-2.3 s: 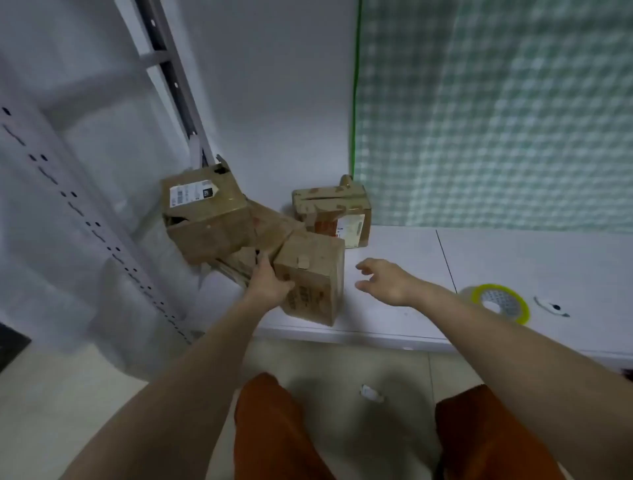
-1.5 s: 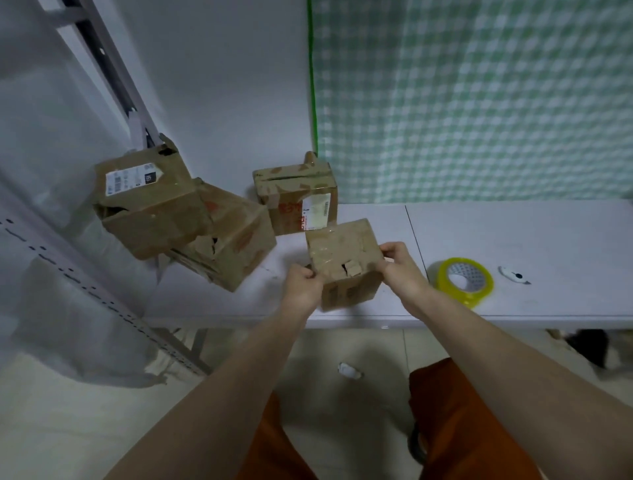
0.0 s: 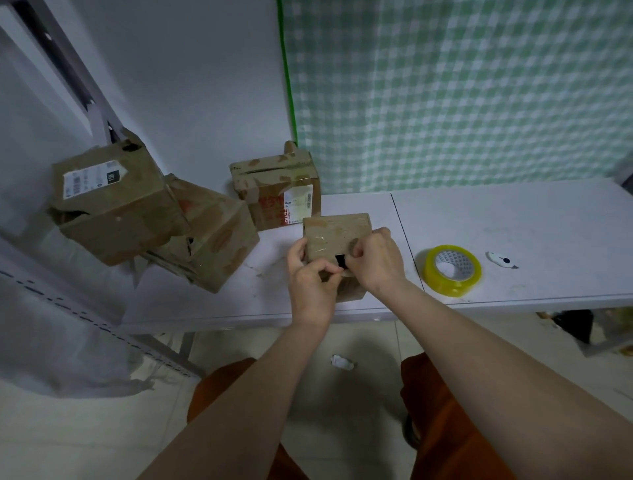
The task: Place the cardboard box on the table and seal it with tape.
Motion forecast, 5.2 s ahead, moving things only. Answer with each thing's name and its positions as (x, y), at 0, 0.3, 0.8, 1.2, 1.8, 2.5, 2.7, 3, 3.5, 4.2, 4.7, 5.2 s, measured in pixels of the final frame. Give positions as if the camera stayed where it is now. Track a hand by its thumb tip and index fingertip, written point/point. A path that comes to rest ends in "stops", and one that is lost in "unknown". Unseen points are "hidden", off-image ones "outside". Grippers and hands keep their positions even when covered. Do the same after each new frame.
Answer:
small brown cardboard box with black print: (338, 252) (336, 253) (332, 258) (327, 258) (325, 258) (326, 259) (328, 260) (328, 259) (328, 258) stops
left hand: (338, 275)/(338, 276) (337, 276)/(338, 279) (327, 273)/(324, 245) (323, 272)/(319, 248) (320, 274)/(319, 254) (323, 275)/(317, 253) (322, 275)/(317, 251) (322, 275)/(318, 252) (318, 274)/(318, 250) (319, 288)/(326, 236) (327, 291)/(328, 238) (331, 287)/(334, 235)
right hand: (347, 256)/(357, 262) (351, 249)/(360, 258) (343, 249)/(346, 232) (337, 239)/(338, 241) (324, 254)/(325, 260) (330, 269)/(332, 263) (342, 261)/(343, 258) (339, 250)/(337, 247) (342, 245)/(341, 246) (333, 247)/(343, 249) (337, 251)/(348, 252) (351, 249)/(348, 238)

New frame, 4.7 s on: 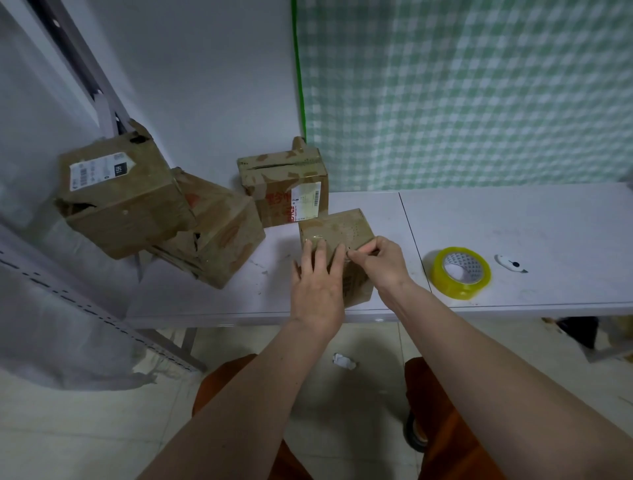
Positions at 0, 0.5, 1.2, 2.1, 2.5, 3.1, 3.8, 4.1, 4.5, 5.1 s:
yellow roll of packing tape: (460, 272) (460, 272) (468, 269) (449, 282) (448, 280) (449, 303) (438, 317) (415, 312) (397, 332) (391, 301)
left hand: (336, 291)/(338, 238) (340, 287)/(345, 235) (399, 299)/(420, 266) (442, 283)/(410, 242) (436, 254)/(431, 227) (398, 249)/(398, 257) (375, 260)/(397, 280) (359, 252)/(370, 263) (350, 292)/(354, 293) (346, 288)/(348, 285)
right hand: (347, 251)/(359, 252) (361, 249)/(358, 238) (464, 298)/(462, 272) (447, 285)/(442, 277) (445, 276)/(436, 267) (424, 273)/(425, 276) (404, 264)/(397, 259) (400, 327)/(405, 274) (382, 335)/(386, 294) (388, 309)/(388, 263)

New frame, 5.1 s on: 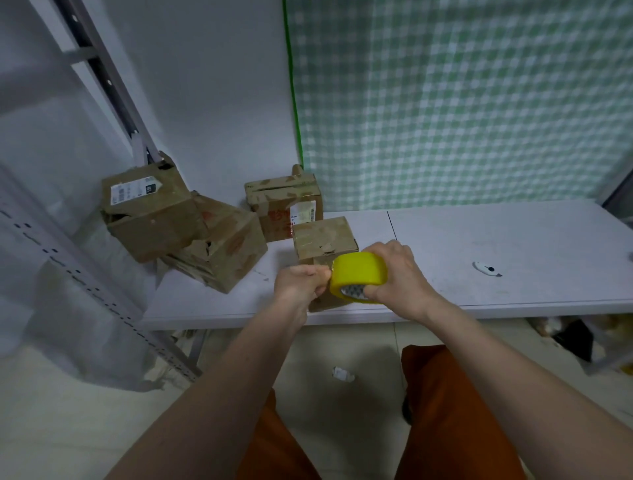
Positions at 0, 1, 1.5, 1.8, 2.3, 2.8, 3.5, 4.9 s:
yellow roll of packing tape: (359, 276) (378, 265) (362, 279) (354, 275) (355, 290) (350, 291) (350, 287) (345, 287)
left hand: (329, 275)/(329, 271) (313, 267)/(310, 270) (314, 264)/(315, 258) (314, 234)/(316, 233) (323, 223)/(311, 209) (325, 229)/(310, 215) (332, 252)/(329, 225) (314, 279)/(328, 240)
right hand: (361, 288)/(361, 252) (396, 268)/(400, 244) (363, 285)/(363, 269) (355, 282)/(354, 284) (342, 266)/(344, 286) (335, 274)/(337, 289) (342, 256)/(341, 284) (339, 257)/(336, 279)

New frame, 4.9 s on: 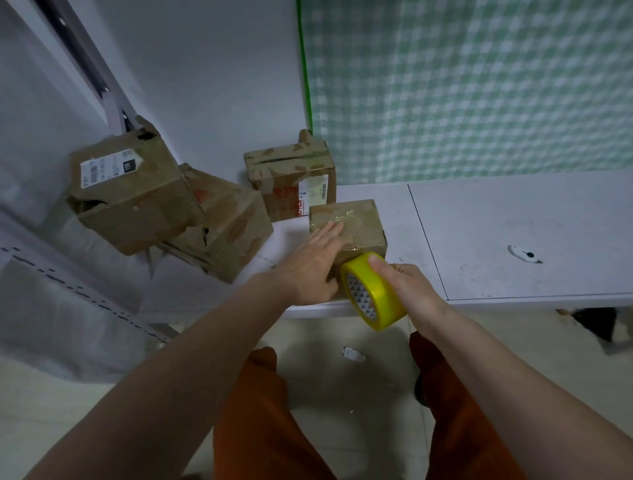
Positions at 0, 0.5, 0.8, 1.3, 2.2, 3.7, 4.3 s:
small brown cardboard box with black print: (347, 242) (347, 243) (357, 242) (351, 229) (350, 253) (358, 271) (361, 266)
yellow roll of packing tape: (373, 291) (374, 292) (380, 285) (392, 251) (417, 248) (403, 236) (430, 237)
left hand: (333, 278)/(349, 230) (329, 276)/(361, 245) (360, 242)/(342, 222) (363, 223)/(324, 195) (327, 226)/(311, 252) (366, 293)/(326, 230) (371, 287)/(329, 229)
right hand: (367, 256)/(360, 279) (369, 257)/(365, 284) (375, 254)/(373, 282) (392, 235)/(407, 256) (440, 254)/(436, 239) (414, 235)/(422, 224) (450, 238)/(451, 222)

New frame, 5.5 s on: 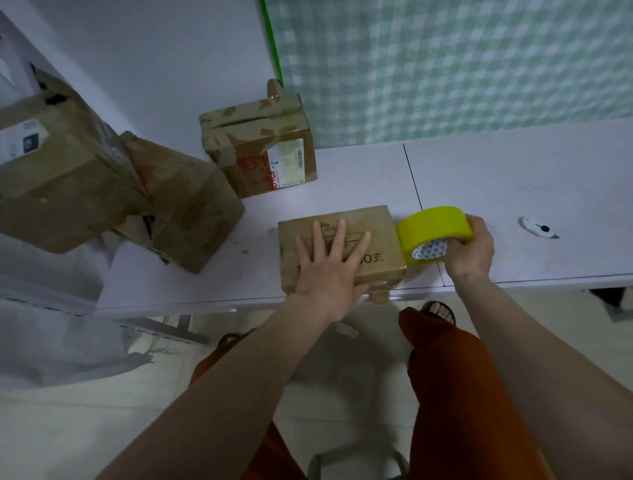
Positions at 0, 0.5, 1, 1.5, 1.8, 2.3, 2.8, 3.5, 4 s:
small brown cardboard box with black print: (341, 251) (330, 245) (319, 238) (340, 240) (324, 229) (328, 228) (329, 225) (350, 210) (362, 239)
yellow roll of packing tape: (434, 235) (422, 236) (412, 216) (355, 157) (381, 154) (380, 155) (404, 168) (392, 138) (325, 235)
left hand: (374, 282)/(366, 227) (364, 274)/(320, 212) (350, 262)/(293, 209) (357, 217)/(318, 164) (321, 235)/(289, 191) (361, 230)/(300, 150) (359, 232)/(295, 153) (363, 224)/(296, 162) (341, 289)/(300, 240)
right hand: (459, 242)/(458, 218) (424, 239)/(428, 240) (399, 226)/(385, 233) (376, 166)/(381, 152) (414, 145)/(410, 130) (380, 165)/(389, 152) (416, 165)/(417, 155) (390, 158)/(395, 143) (342, 229)/(337, 208)

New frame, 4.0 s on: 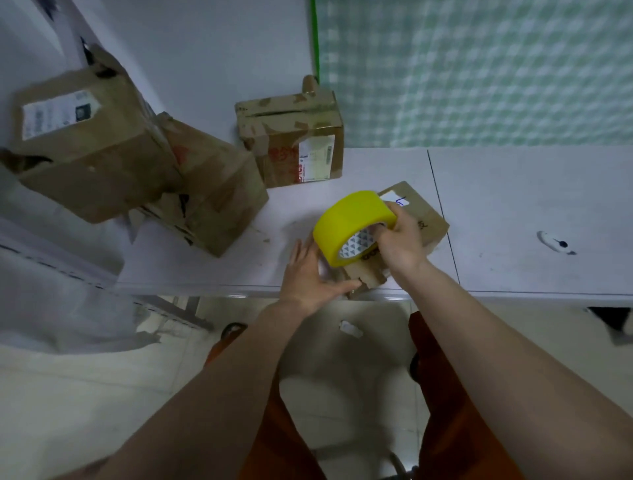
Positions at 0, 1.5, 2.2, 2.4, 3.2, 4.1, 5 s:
small brown cardboard box with black print: (391, 236) (392, 234) (366, 234) (366, 230) (363, 229) (387, 228) (390, 215)
yellow roll of packing tape: (355, 229) (437, 190) (426, 199) (456, 210) (448, 227) (403, 161) (461, 157)
left hand: (366, 282)/(327, 233) (386, 256)/(345, 199) (379, 259)/(346, 189) (381, 258)/(346, 188) (403, 258)/(365, 188) (390, 232)/(359, 169) (407, 228)/(361, 144)
right hand: (373, 224)/(369, 204) (442, 193)/(446, 194) (447, 195)/(442, 206) (475, 213)/(473, 214) (431, 238)/(424, 242) (432, 163)/(441, 163) (474, 156)/(470, 160)

